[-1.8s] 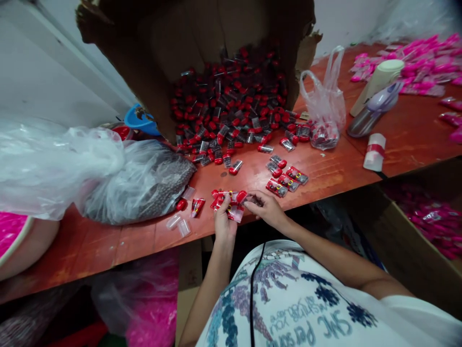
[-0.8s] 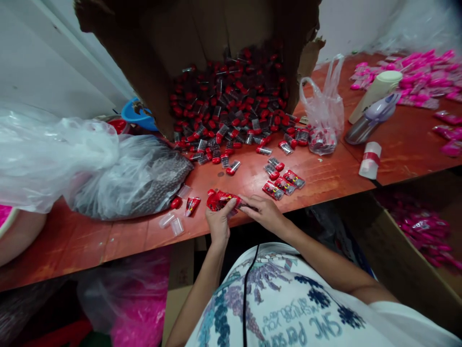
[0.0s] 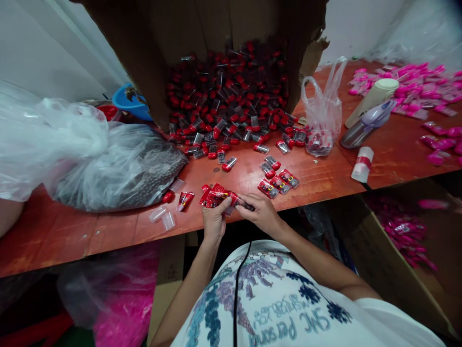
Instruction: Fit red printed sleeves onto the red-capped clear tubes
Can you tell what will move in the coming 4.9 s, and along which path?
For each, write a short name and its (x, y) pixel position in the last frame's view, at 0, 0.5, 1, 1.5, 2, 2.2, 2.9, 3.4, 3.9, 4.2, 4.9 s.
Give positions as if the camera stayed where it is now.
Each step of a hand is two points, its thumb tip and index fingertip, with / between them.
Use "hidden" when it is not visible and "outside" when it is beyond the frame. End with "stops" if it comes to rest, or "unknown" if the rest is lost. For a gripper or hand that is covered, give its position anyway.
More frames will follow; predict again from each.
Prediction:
bunch of red printed sleeves: (215, 199) (213, 199) (215, 198) (215, 199) (214, 199) (215, 198) (217, 198) (215, 198) (219, 198) (217, 194) (229, 201)
red-capped clear tube: (242, 202) (241, 203) (238, 202) (240, 201) (237, 202) (238, 200) (239, 203) (238, 200) (240, 201) (238, 199) (243, 192)
left hand: (231, 198)/(222, 193) (230, 200)/(225, 196) (230, 201)/(224, 195) (231, 201)/(224, 192) (225, 196)/(222, 195) (229, 198)/(226, 197) (234, 202)/(230, 200) (233, 200)/(228, 197) (235, 199)/(231, 195) (233, 194)/(228, 195) (237, 195)/(237, 194)
right hand: (239, 207)/(232, 197) (236, 207)/(230, 195) (235, 208)/(233, 202) (237, 206)/(236, 201) (240, 209)/(236, 199) (240, 207)/(237, 197) (236, 208)/(238, 200) (239, 209)/(236, 193) (241, 211)/(235, 190) (241, 209)/(235, 193) (249, 197)/(247, 184)

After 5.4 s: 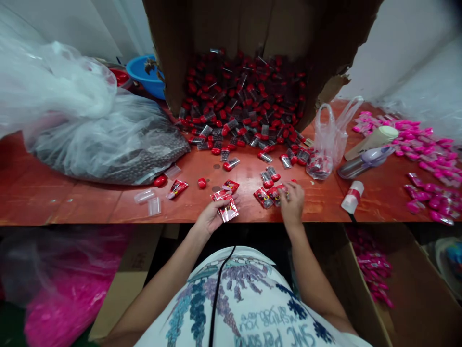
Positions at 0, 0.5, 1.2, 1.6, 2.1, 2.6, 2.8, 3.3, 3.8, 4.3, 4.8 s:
bunch of red printed sleeves: (225, 204) (214, 203) (217, 199) (211, 200) (209, 196) (208, 190) (210, 191) (210, 189) (214, 192) (223, 197) (223, 196)
red-capped clear tube: (266, 179) (266, 179) (266, 181) (244, 175) (229, 193) (231, 195) (232, 196) (233, 201) (232, 197) (263, 187) (275, 188)
left hand: (232, 202)/(232, 193) (216, 196)/(220, 191) (226, 199)/(224, 196) (216, 192)/(215, 191) (218, 188)/(215, 188) (227, 196)/(219, 190) (228, 197)/(220, 184) (228, 198)/(224, 192) (231, 197)/(227, 192) (233, 197)/(231, 189) (236, 196)/(232, 192)
right hand: (282, 190)/(280, 181) (233, 188)/(227, 187) (269, 180)/(261, 175) (244, 178)/(240, 174) (229, 198)/(229, 188) (229, 201)/(230, 194) (232, 202)/(232, 194) (230, 207)/(233, 194) (237, 208)/(234, 191) (270, 197)/(271, 186) (236, 199)/(233, 190)

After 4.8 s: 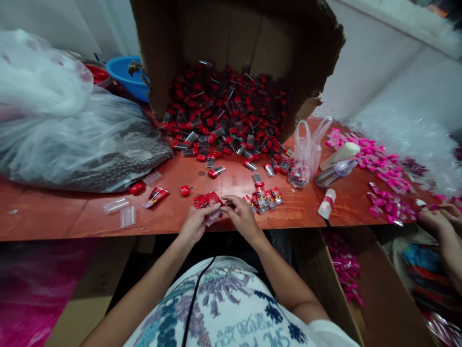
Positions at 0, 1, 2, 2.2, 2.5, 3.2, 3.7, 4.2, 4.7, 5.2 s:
bunch of red printed sleeves: (208, 204) (196, 206) (197, 199) (196, 200) (197, 199) (200, 197) (200, 196) (202, 197) (204, 205) (206, 206)
red-capped clear tube: (258, 180) (229, 192) (221, 206) (221, 206) (223, 207) (224, 207) (224, 207) (224, 209) (220, 206) (244, 196)
left hand: (222, 205)/(218, 200) (201, 198)/(197, 195) (214, 203)/(208, 200) (214, 202)/(207, 201) (215, 203)/(206, 203) (217, 206)/(211, 200) (216, 205)/(211, 196) (220, 207)/(214, 201) (221, 209)/(218, 205) (214, 206)/(211, 202)
right hand: (222, 208)/(219, 199) (230, 195)/(225, 187) (217, 212)/(218, 204) (218, 212)/(218, 204) (219, 213)/(219, 204) (218, 214)/(222, 204) (221, 215)/(221, 200) (219, 216)/(224, 202) (219, 213)/(219, 202) (233, 205)/(234, 196)

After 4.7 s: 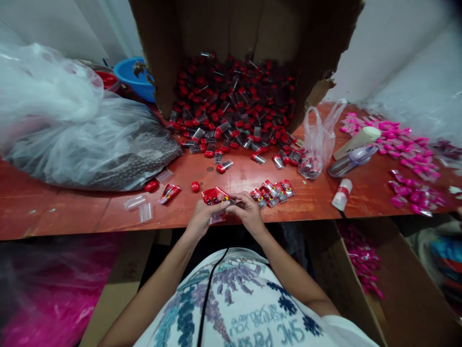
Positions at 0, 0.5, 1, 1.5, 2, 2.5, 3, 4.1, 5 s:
bunch of red printed sleeves: (214, 200) (216, 201) (197, 200) (196, 200) (202, 199) (197, 193) (200, 191) (210, 200) (191, 196)
red-capped clear tube: (230, 200) (254, 189) (257, 186) stops
red-capped clear tube: (224, 167) (224, 167) (222, 168) (225, 183) (222, 199) (222, 200) (225, 200) (244, 191) (244, 190)
left hand: (230, 203)/(227, 199) (224, 200)/(221, 196) (206, 194)/(204, 192) (197, 190)/(195, 188) (206, 188)/(204, 187) (213, 192)/(207, 189) (218, 196)/(214, 192) (218, 198)/(216, 193) (199, 191)/(196, 190)
right hand: (229, 207)/(229, 196) (242, 198)/(242, 190) (224, 178)/(216, 171) (227, 187)/(223, 184) (227, 199)/(221, 194) (227, 202)/(222, 192) (224, 206)/(223, 195) (235, 199)/(235, 191) (214, 170)/(215, 160)

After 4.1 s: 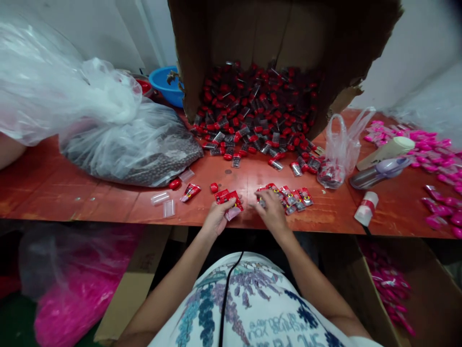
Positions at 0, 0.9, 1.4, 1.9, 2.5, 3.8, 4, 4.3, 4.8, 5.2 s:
bunch of red printed sleeves: (229, 201) (211, 196) (221, 197) (225, 197) (226, 197) (232, 191) (232, 190) (233, 191) (237, 194) (234, 195)
red-capped clear tube: (237, 160) (236, 164) (238, 190) (244, 199) (245, 200) (252, 202) stops
left hand: (236, 200)/(235, 195) (219, 193)/(217, 191) (227, 188)/(225, 190) (232, 188)/(230, 190) (234, 189)/(231, 189) (249, 197)/(241, 194) (250, 201)/(242, 195) (249, 200)/(241, 196) (252, 203)/(246, 197) (246, 196)/(241, 194)
right hand: (253, 203)/(253, 195) (232, 173)/(233, 163) (240, 194)/(234, 188) (246, 207)/(240, 198) (247, 209)/(241, 199) (249, 209)/(249, 197) (248, 211)/(250, 197) (249, 209)/(250, 200) (250, 209)/(253, 193) (249, 209)/(249, 198)

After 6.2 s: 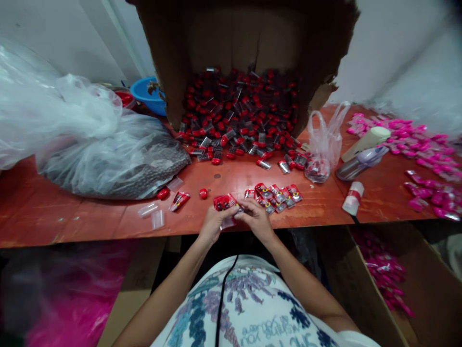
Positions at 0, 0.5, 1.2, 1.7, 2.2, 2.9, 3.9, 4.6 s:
bunch of red printed sleeves: (224, 205) (225, 202) (224, 199) (224, 196) (222, 200) hidden (208, 198) (208, 196)
red-capped clear tube: (240, 204) (240, 195) (242, 194) (243, 194) (241, 194) (238, 199) hidden hidden
red-capped clear tube: (263, 164) (263, 164) (263, 164) (263, 164) (263, 164) (253, 172) (228, 198) (236, 201)
left hand: (237, 209)/(236, 205) (233, 199)/(230, 195) (231, 195)/(230, 191) stops
right hand: (237, 215)/(235, 203) (237, 205)/(235, 197) (238, 194)/(238, 201) (236, 194)/(235, 193) (238, 192)/(234, 188) (248, 175)/(257, 168) (228, 202)/(226, 189) (230, 204)/(233, 197)

